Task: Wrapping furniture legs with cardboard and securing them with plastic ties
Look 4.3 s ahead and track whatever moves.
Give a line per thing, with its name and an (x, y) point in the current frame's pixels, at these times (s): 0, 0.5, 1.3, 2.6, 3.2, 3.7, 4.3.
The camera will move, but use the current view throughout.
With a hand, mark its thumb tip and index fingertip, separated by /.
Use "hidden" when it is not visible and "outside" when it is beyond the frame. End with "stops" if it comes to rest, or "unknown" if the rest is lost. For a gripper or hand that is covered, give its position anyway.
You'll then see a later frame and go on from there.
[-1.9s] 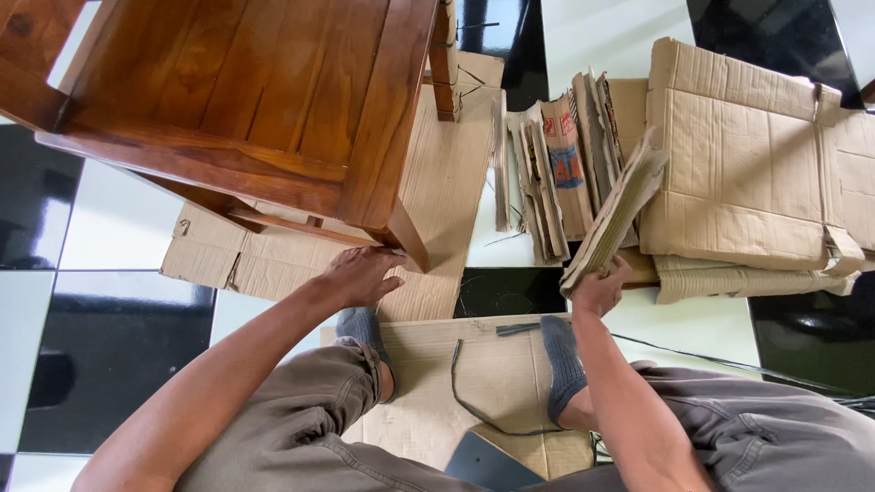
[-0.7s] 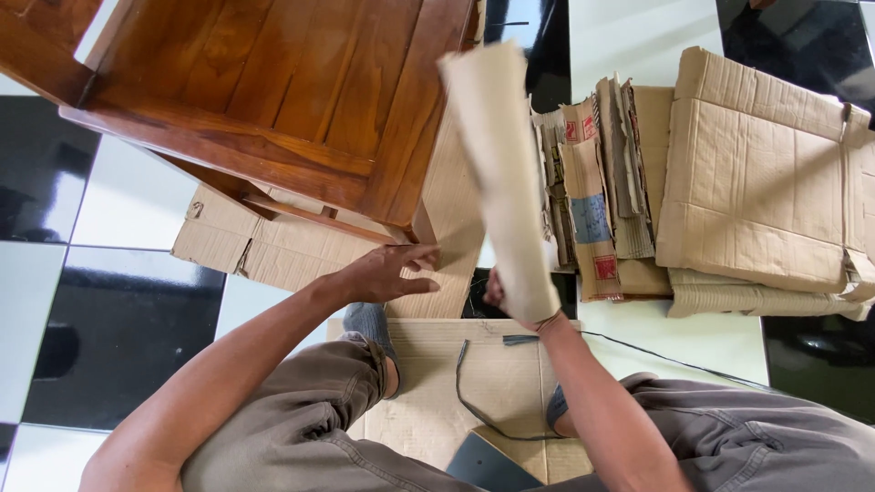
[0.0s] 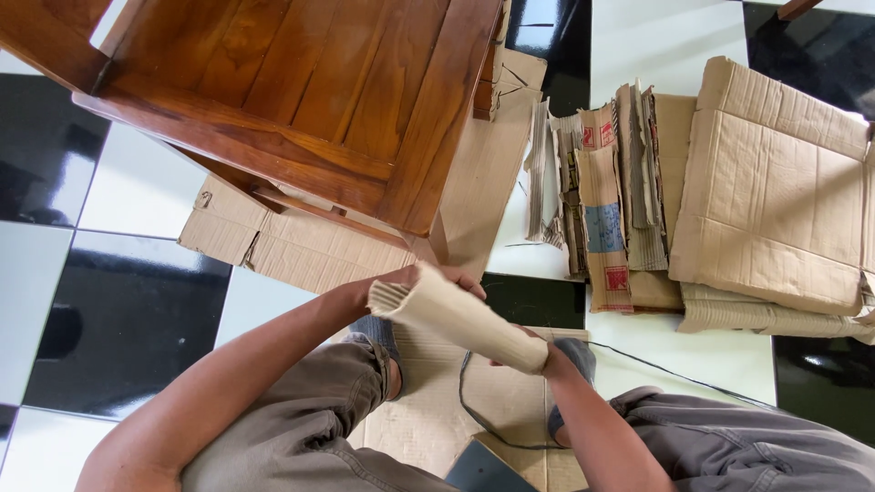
plain corrugated cardboard strip: (458, 318) (449, 325) (455, 259) (420, 252) (422, 250) (421, 244) (450, 298)
left hand: (448, 321)/(480, 299) (436, 319)/(453, 311) (432, 281)/(437, 273) (404, 262)/(401, 219) (446, 259)/(440, 233) (427, 273)/(403, 222) (423, 319)/(419, 287)
right hand: (493, 337)/(480, 297) (504, 321)/(502, 325) (505, 245)/(495, 236) (424, 254)/(439, 218) (423, 260)/(442, 219) (434, 262)/(451, 228) (469, 279)/(477, 259)

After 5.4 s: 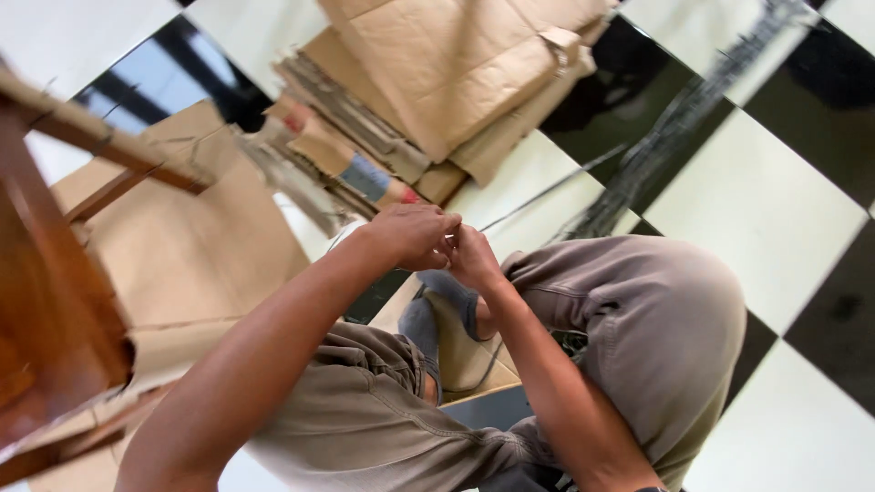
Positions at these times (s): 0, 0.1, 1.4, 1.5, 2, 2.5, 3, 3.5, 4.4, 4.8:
bunch of short black plastic ties: hidden hidden (609, 323) (609, 323) (621, 326) (612, 333) (626, 324) (632, 323) (636, 318) (611, 212)
left hand: (442, 261)/(445, 236) (457, 247)/(472, 224) (515, 225)/(494, 196) (507, 224)/(479, 200) (544, 254)/(524, 235) (543, 269)/(529, 248) (589, 314)/(601, 285) (588, 396)/(604, 353) (581, 353)/(599, 321) (567, 248)/(583, 220)
right hand: (441, 246)/(442, 244) (466, 231)/(462, 232) (629, 270)/(658, 264) (621, 273)/(643, 257) (572, 310)/(586, 286) (614, 323)/(676, 332) (639, 321)/(681, 362) (596, 324)/(640, 335) (616, 321)/(627, 336) (601, 214)/(605, 213)

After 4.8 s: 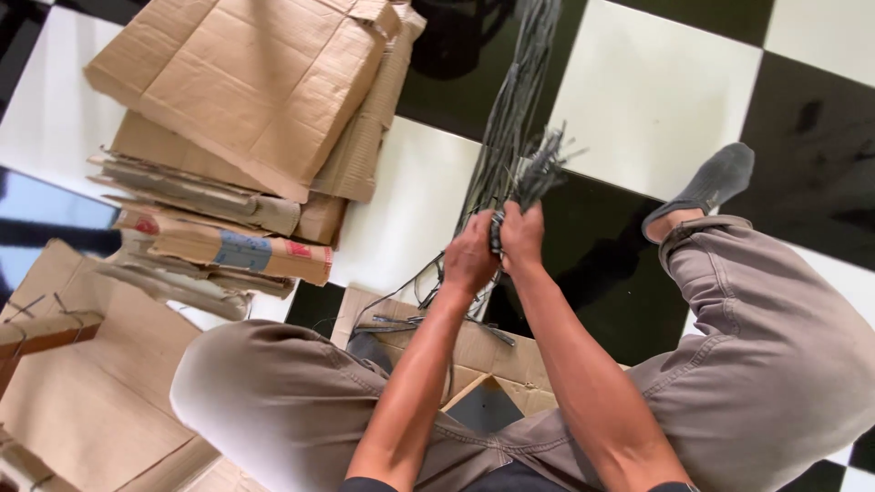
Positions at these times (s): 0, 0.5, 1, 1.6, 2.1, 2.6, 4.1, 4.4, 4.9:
bunch of short black plastic ties: (520, 198) (411, 187) (408, 190) (390, 187) stops
single black plastic tie: hidden hidden hidden hidden (365, 170) (410, 229) (433, 228) (364, 254) (182, 377)
left hand: (489, 249)/(495, 216) (388, 235)/(363, 194) (387, 232)/(372, 216) (387, 200)/(388, 194) (346, 153)/(354, 141) (401, 219)/(391, 212) (433, 220)/(429, 217) (357, 245)/(354, 244) (161, 384)/(162, 383)
right hand: (510, 202)/(515, 196) (433, 195)/(447, 195) (472, 228)/(473, 229) (462, 250)/(460, 250) (464, 242)/(463, 241) (463, 234)/(461, 233) (442, 245)/(457, 216) (370, 255)/(374, 253) (235, 356)/(244, 363)

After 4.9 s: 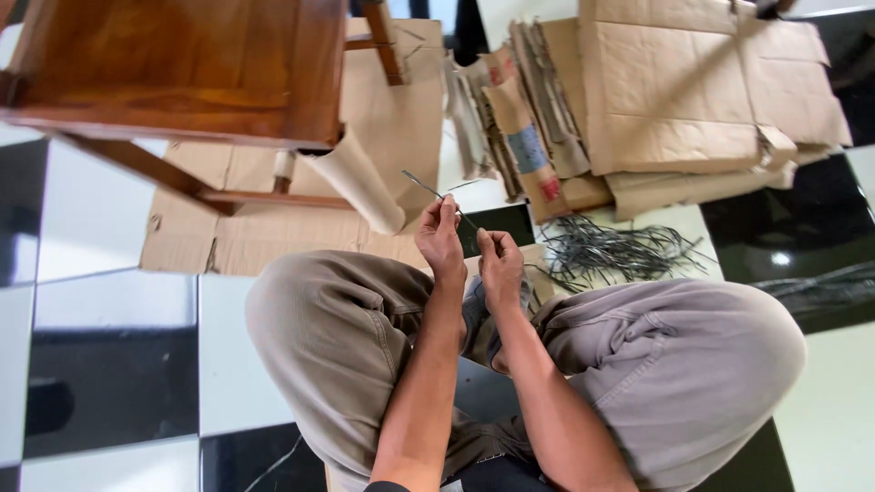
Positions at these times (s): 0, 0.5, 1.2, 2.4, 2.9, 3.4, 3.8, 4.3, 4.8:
plain corrugated cardboard strip: (358, 180) (358, 180) (317, 161) (277, 149) (265, 147) (242, 132) stops
single black plastic tie: (454, 208) (459, 205) (347, 142) (306, 155) (303, 157) (320, 162) (326, 162) (332, 156) (339, 153)
left hand: (449, 198)/(447, 198) (351, 184)/(311, 181) (337, 150)/(300, 128) (298, 161)/(296, 164) (288, 159)/(294, 162) (307, 157)/(312, 161) (315, 161)/(316, 165) (319, 163)/(319, 165) (328, 166)/(327, 165)
right hand: (484, 233)/(479, 242) (466, 206)/(466, 215) (335, 149)/(333, 136) (305, 157)/(327, 134) (303, 159)/(327, 133) (317, 170)/(343, 148) (320, 165)/(354, 148) (346, 146)/(365, 146) (358, 145)/(360, 146)

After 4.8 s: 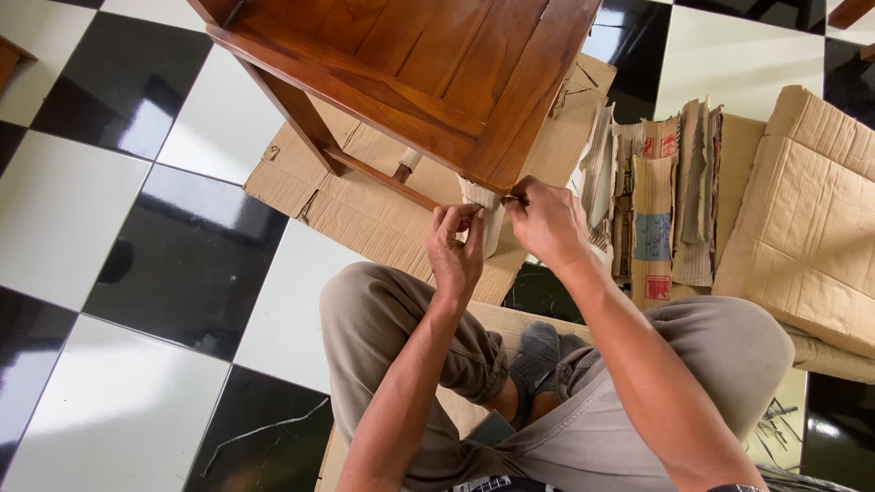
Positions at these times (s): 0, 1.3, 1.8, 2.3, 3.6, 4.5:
single black plastic tie: (495, 202) (488, 219) (485, 219) (487, 224) (487, 222) (482, 213)
left hand: (482, 213)/(481, 213) (488, 223)/(485, 222) (476, 216)/(483, 220) (478, 220)/(484, 226) (484, 230)/(487, 236) (459, 209)/(485, 206)
right hand: (515, 202)/(515, 201) (508, 225)/(507, 225) (494, 235)/(499, 243) (496, 252)/(509, 260) (499, 233)/(488, 225) (488, 222)/(488, 231)

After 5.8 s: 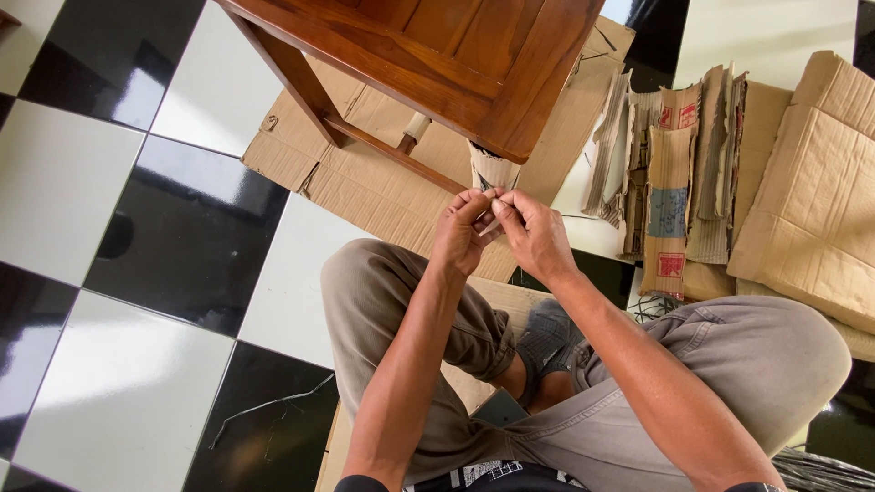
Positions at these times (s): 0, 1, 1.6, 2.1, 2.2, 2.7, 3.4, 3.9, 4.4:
left hand: (489, 195)/(481, 193) (480, 203)/(477, 195) (478, 202)/(488, 194) (492, 204)/(498, 200) (491, 204)/(493, 203) (466, 200)/(468, 209) (442, 180)/(443, 184) (446, 171)/(446, 178) (465, 199)/(459, 210)
right hand: (493, 203)/(492, 216) (488, 205)/(485, 218) (495, 203)/(494, 218) (496, 206)/(493, 222) (497, 206)/(493, 223) (500, 208)/(510, 199) (507, 189)/(502, 187) (511, 181)/(509, 178) (503, 203)/(501, 206)

